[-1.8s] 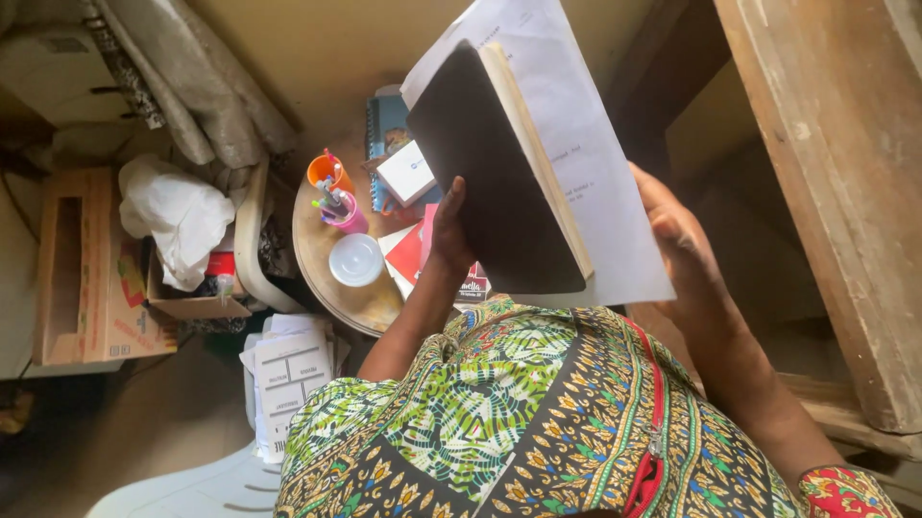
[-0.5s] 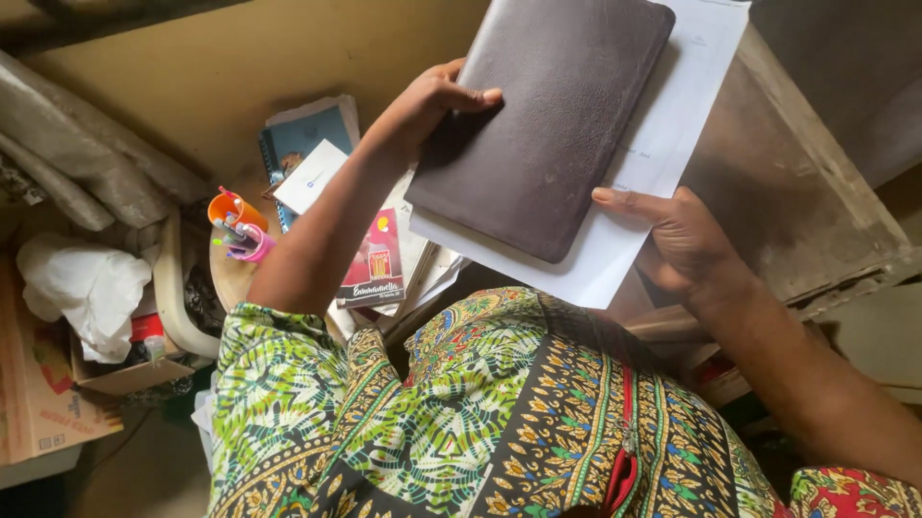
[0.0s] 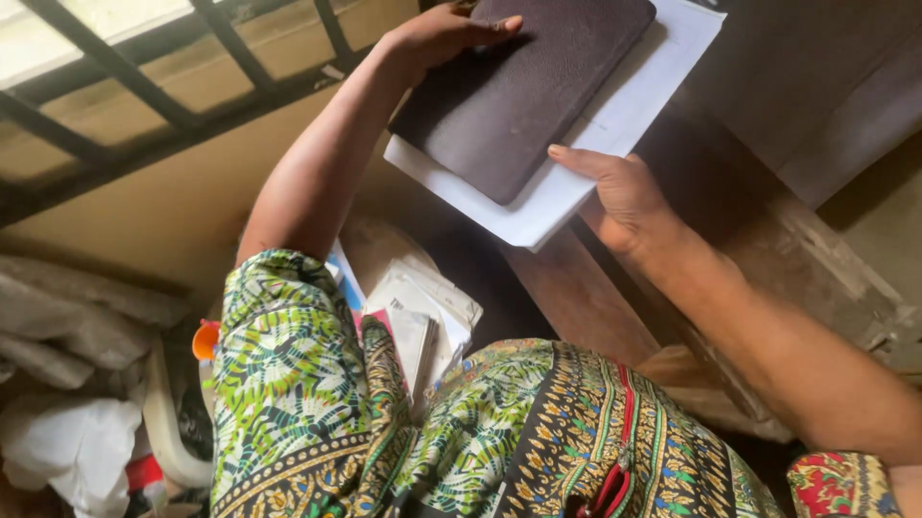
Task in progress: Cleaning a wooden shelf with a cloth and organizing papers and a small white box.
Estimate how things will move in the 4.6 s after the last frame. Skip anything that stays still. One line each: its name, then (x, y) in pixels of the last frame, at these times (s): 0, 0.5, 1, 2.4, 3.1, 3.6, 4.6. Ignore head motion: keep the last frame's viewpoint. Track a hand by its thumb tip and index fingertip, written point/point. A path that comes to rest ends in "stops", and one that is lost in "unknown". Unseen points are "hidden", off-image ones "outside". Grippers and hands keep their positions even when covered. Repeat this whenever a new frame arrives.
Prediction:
dark leather book with white papers: (536, 89) (585, 34) (596, 30) (593, 18) (607, 13) (616, 19) (559, 49)
left hand: (515, 30)/(500, 20) outside outside outside (559, 2)/outside (563, 1)/outside (568, 165)/(553, 124)
right hand: (561, 152)/(557, 145) (583, 78)/(580, 81) (579, 70)/(579, 76) (601, 52)/(570, 72) (605, 66)/(583, 78) (602, 70)/(581, 75) (596, 134)/(585, 133)

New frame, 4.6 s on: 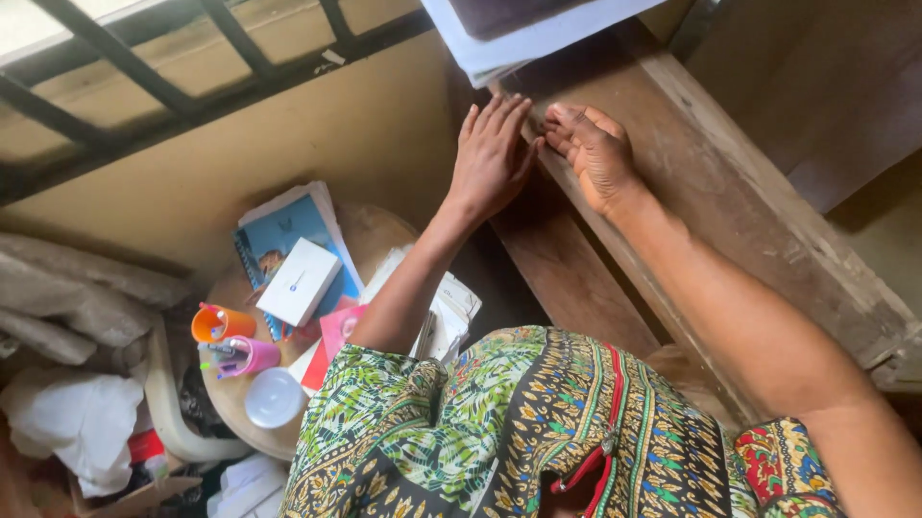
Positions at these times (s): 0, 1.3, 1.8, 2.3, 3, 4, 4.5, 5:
pink booklet with a child's photo: (341, 328) (341, 328) (341, 328) (354, 328) (354, 328) (321, 340) (298, 341) (234, 384)
left hand: (538, 142)/(523, 100) (371, 357)/(366, 340) (344, 340)/(337, 328) (336, 329)/(321, 316) (350, 328)/(327, 317) (300, 289)/(296, 303) (296, 303)/(291, 299) (298, 330)/(300, 321)
right hand: (564, 110)/(556, 109) (372, 334)/(374, 330) (373, 324)/(378, 325) (369, 326)/(376, 325) (368, 326)/(375, 324) (339, 307)/(343, 305) (339, 306)/(342, 299) (306, 368)/(294, 308)

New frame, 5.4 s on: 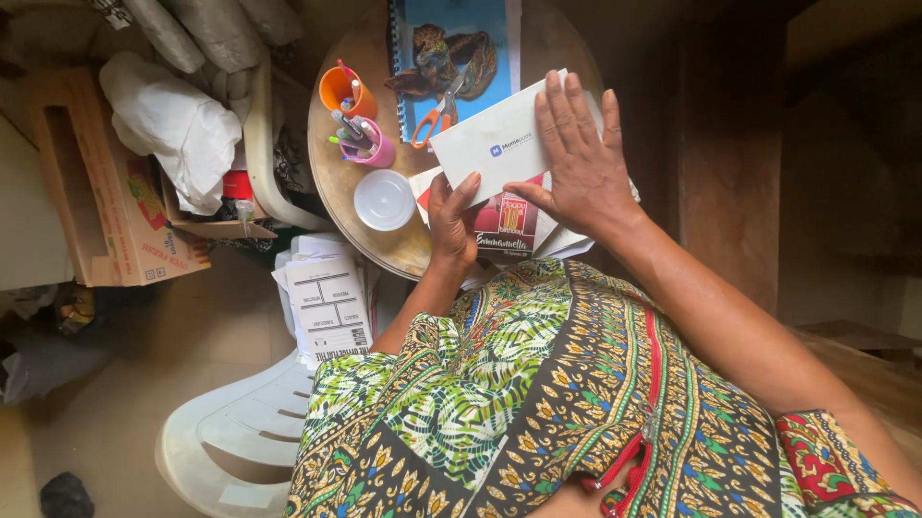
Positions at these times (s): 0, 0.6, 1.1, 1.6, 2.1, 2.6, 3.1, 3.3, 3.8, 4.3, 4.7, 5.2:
small white box: (504, 144) (515, 187) (520, 197) (547, 215) (598, 281) (612, 281) (595, 245) (598, 232) (742, 153) (817, 135) outside outside
left hand: (471, 178)/(465, 159) (460, 193)/(462, 161) (443, 168)/(476, 145) (476, 161)/(532, 144) (548, 201)/(559, 172) (576, 226)/(546, 133) (524, 171)/(544, 138) (504, 149)/(561, 132) (613, 183)/(603, 109) (642, 167)/(632, 99) (715, 114)/(718, 48) outside
right hand: (507, 192)/(544, 96) (558, 195)/(569, 130) (549, 224)/(589, 144) (517, 302)/(529, 175) (578, 213)/(589, 171) (580, 223)/(599, 165) (570, 238)/(642, 116) (573, 250)/(626, 131) (658, 184)/(662, 148) (730, 167)/(741, 124) (885, 131)/outside outside

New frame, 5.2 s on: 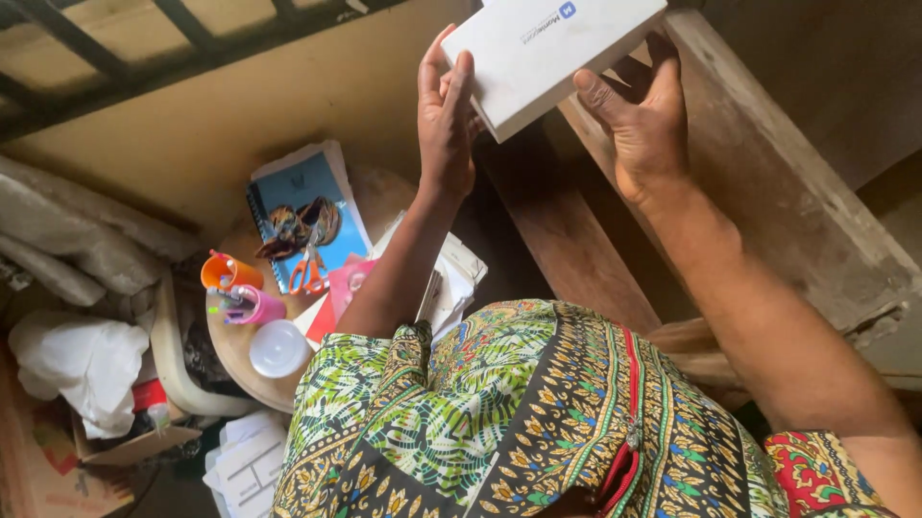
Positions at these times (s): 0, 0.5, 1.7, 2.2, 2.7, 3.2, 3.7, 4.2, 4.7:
small white box: (555, 40) outside outside outside outside hidden hidden hidden hidden
left hand: (465, 65)/(458, 36) outside outside (585, 9)/outside (521, 121)/(528, 98) (450, 289)/(455, 272) (408, 350)/(406, 335) (381, 362)/(380, 350) (337, 360)/(339, 350)
right hand: (580, 81)/(633, 17) outside (640, 25)/outside (632, 32)/outside (536, 155)/(561, 68) (462, 319)/(451, 253) (418, 377)/(400, 323) (384, 387)/(372, 342) (336, 380)/(327, 349)

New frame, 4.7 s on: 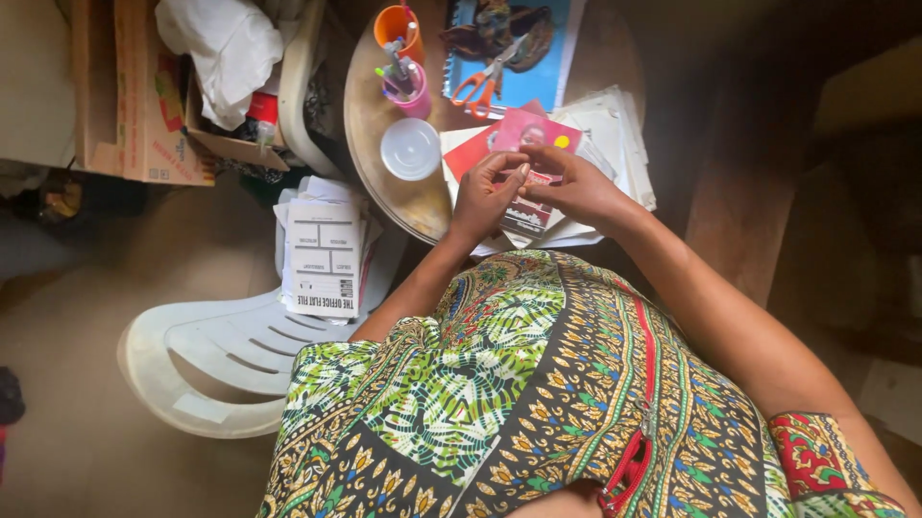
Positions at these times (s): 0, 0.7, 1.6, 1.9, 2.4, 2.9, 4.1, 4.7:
orange-handled scissors: (487, 78) (487, 78) (507, 76) (501, 83) (507, 90) (542, 111) (741, 143) (850, 142)
left hand: (526, 169)/(527, 159) (504, 112)/(494, 98) (503, 105)/(489, 88) (483, 108)/(481, 98) (498, 128)/(495, 112) (528, 162)/(527, 141) (656, 191)/(672, 171) (736, 182)/(756, 140)
right hand: (522, 190)/(520, 150) (504, 145)/(507, 116) (508, 136)/(512, 115) (515, 138)/(517, 120) (533, 105)/(527, 101) (561, 86)/(552, 91) outside/(901, 65) outside

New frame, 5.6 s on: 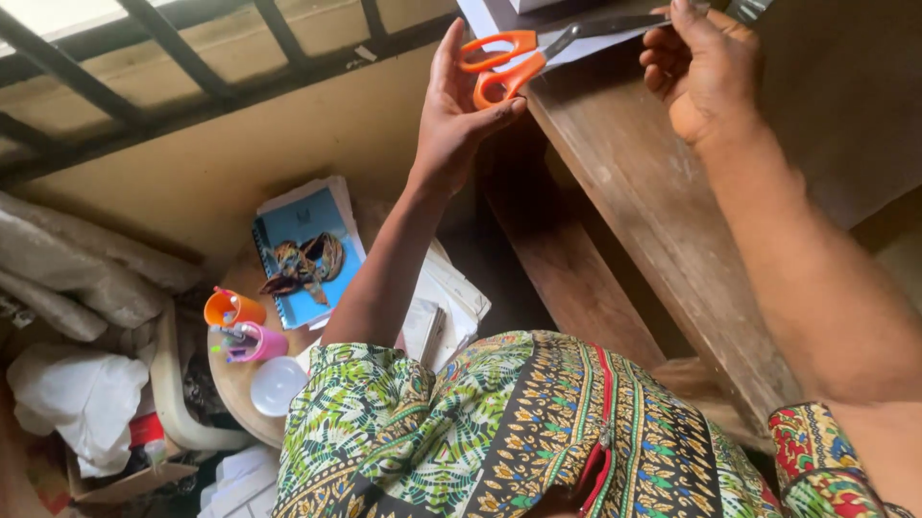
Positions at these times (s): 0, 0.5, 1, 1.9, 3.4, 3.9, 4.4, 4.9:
orange-handled scissors: (555, 46) outside outside hidden hidden hidden hidden hidden
pink booklet with a child's photo: (336, 380) (336, 380) (336, 380) (336, 380) (336, 380) (322, 362) (315, 370) (293, 366)
left hand: (514, 97)/(462, 18) outside outside (512, 53)/(490, 25) (344, 372)/(331, 360) (358, 372)/(319, 352) (360, 376)/(323, 356) (349, 378)/(312, 357)

